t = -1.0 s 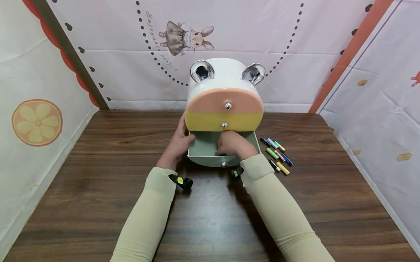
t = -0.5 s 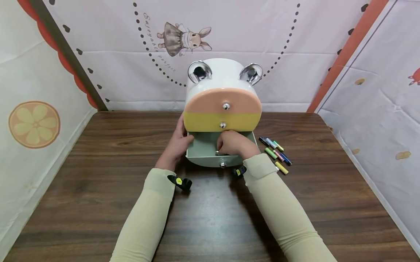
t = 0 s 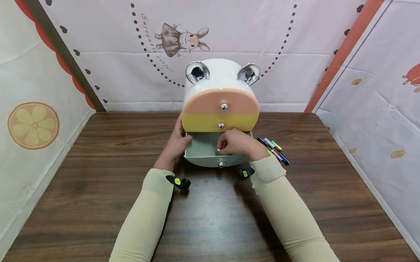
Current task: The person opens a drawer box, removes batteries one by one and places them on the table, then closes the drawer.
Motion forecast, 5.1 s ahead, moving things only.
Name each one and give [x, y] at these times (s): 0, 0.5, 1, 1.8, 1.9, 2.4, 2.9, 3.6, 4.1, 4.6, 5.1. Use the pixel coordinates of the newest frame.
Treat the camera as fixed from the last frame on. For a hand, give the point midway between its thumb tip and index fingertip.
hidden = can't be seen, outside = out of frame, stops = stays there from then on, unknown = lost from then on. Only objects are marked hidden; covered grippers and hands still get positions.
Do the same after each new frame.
reddish-brown battery: [220, 151] [225, 148] [233, 148] [253, 146] [255, 146] [269, 151] [275, 156] [285, 163] [288, 168] [289, 170] [289, 171]
right hand: [217, 152] [222, 150] [231, 150] [249, 148] [252, 148] [266, 154] [272, 158] [281, 162] [284, 165] stops

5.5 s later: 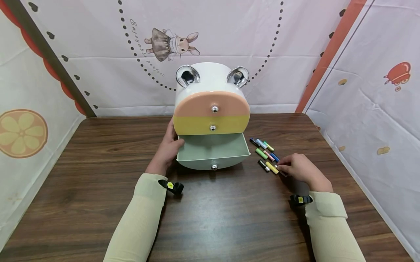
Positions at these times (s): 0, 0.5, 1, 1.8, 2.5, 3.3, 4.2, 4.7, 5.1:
green drawer with silver knob: [213, 159] [213, 159] [213, 159] [213, 159] [213, 159] [213, 160] [212, 150] [211, 146] [211, 143]
right hand: [276, 168] [273, 164] [267, 165] [240, 169] [222, 171] [212, 170] [210, 159] [209, 153] [208, 151]

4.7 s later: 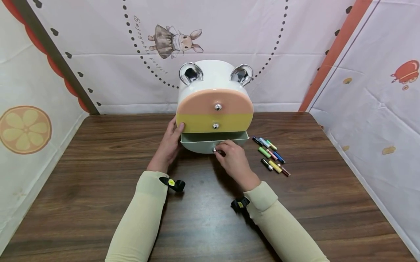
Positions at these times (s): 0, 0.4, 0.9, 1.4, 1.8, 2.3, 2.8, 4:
right hand: [212, 152] [211, 149] [211, 145] stops

